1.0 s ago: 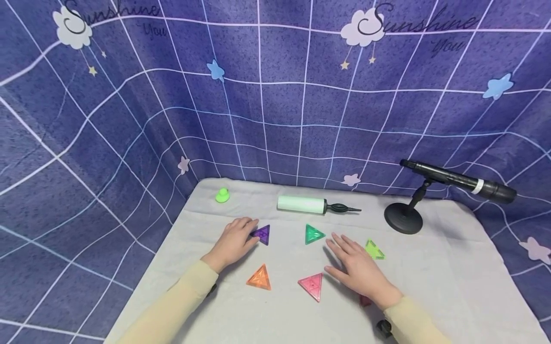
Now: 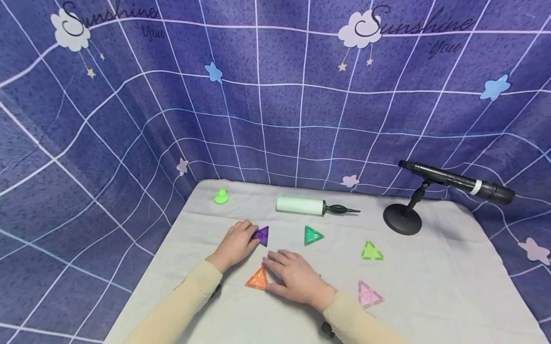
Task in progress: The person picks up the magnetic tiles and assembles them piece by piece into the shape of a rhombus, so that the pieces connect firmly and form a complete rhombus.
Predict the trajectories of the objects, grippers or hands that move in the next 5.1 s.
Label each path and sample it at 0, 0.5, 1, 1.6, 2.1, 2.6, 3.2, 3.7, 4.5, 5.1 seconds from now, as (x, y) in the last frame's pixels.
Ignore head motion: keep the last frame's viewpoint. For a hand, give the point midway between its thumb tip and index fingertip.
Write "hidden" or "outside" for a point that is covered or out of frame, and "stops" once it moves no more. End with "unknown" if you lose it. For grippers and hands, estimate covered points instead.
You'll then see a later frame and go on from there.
orange triangular magnetic tile: (258, 280) (258, 280) (255, 282) (257, 280) (259, 274) (263, 267) (263, 258) (265, 254) stops
left hand: (253, 234) (254, 235) (254, 234) (253, 237) (245, 240) (245, 246) (247, 250) (250, 252) stops
right hand: (259, 273) (248, 280) (248, 282) (250, 279) (254, 273) (258, 265) (259, 256) (258, 254) stops

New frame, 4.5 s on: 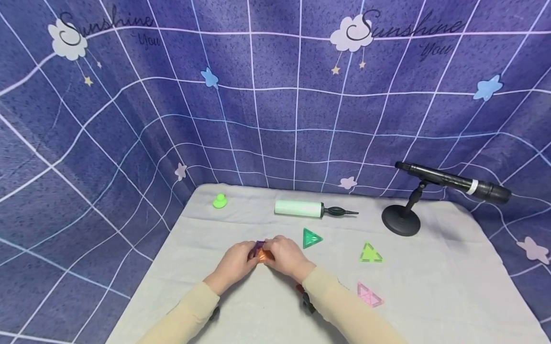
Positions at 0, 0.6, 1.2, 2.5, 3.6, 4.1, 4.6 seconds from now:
dark green triangular magnetic tile: (310, 238) (310, 238) hidden (310, 237) (311, 242) (299, 243) (286, 244)
right hand: (258, 257) (260, 255) (286, 234) (309, 238) (311, 249) (300, 253) (286, 254)

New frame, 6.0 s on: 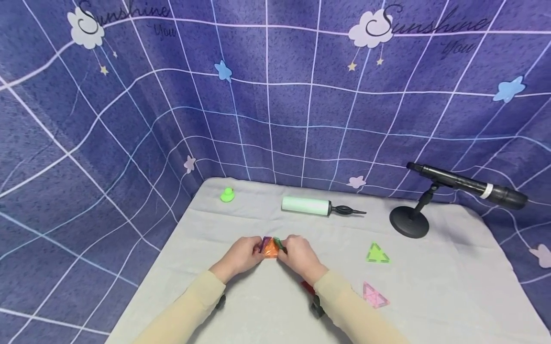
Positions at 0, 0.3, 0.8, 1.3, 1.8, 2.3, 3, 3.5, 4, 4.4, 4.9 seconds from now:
red triangular magnetic tile: (308, 288) (308, 288) (308, 288) (308, 288) (308, 288) (308, 288) (308, 288) (308, 288) (319, 287) stops
left hand: (255, 253) (257, 252) (258, 253) (258, 253) (258, 254) (257, 258) (291, 274) (302, 283) stops
right hand: (275, 253) (275, 253) (275, 252) (275, 252) (276, 249) (296, 245) (333, 242) (358, 245) (364, 249) stops

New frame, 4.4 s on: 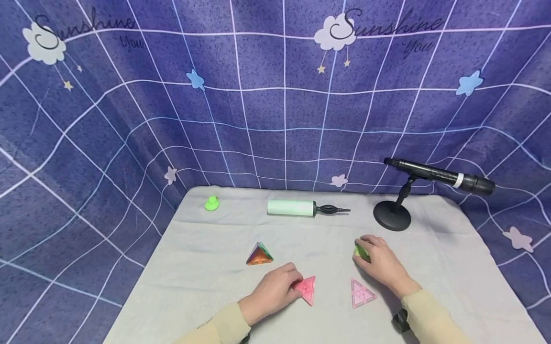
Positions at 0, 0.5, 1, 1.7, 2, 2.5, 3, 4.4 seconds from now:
red triangular magnetic tile: (307, 289) (306, 288) (302, 283) (302, 278) (302, 274) (305, 268) (306, 260) (305, 254)
lime green triangular magnetic tile: (361, 251) (359, 252) (356, 253) (349, 255) (343, 257) (334, 261) (325, 263) (312, 262)
left hand: (295, 287) (294, 287) (292, 282) (288, 278) (289, 276) (291, 270) (292, 265) (298, 260)
right hand: (350, 248) (348, 248) (346, 249) (338, 251) (332, 253) (323, 257) (314, 259) (302, 260)

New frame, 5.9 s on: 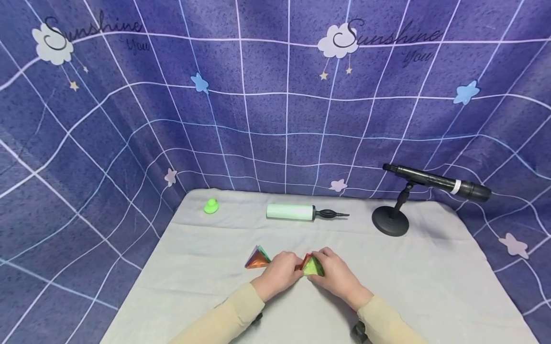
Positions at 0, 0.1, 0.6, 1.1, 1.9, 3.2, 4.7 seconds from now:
light pink triangular magnetic tile: (356, 303) (356, 303) (356, 303) (356, 303) (359, 298) (348, 281) (329, 264)
right hand: (305, 265) (305, 265) (314, 269) (334, 282) (349, 297) (343, 281) (328, 273)

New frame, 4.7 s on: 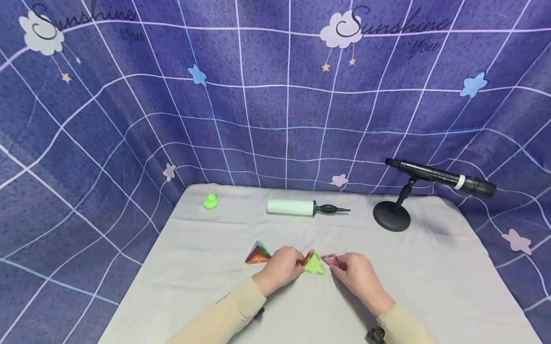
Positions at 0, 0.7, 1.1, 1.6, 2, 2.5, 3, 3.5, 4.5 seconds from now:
light pink triangular magnetic tile: (330, 260) (325, 257) (323, 258) stops
left hand: (298, 267) (298, 266) (297, 267) (297, 267) (298, 267) (299, 267) (299, 268) (298, 267) (262, 237)
right hand: (329, 268) (323, 264) (321, 264) (319, 266) (317, 265) (316, 265) (315, 266) (314, 267) (317, 254)

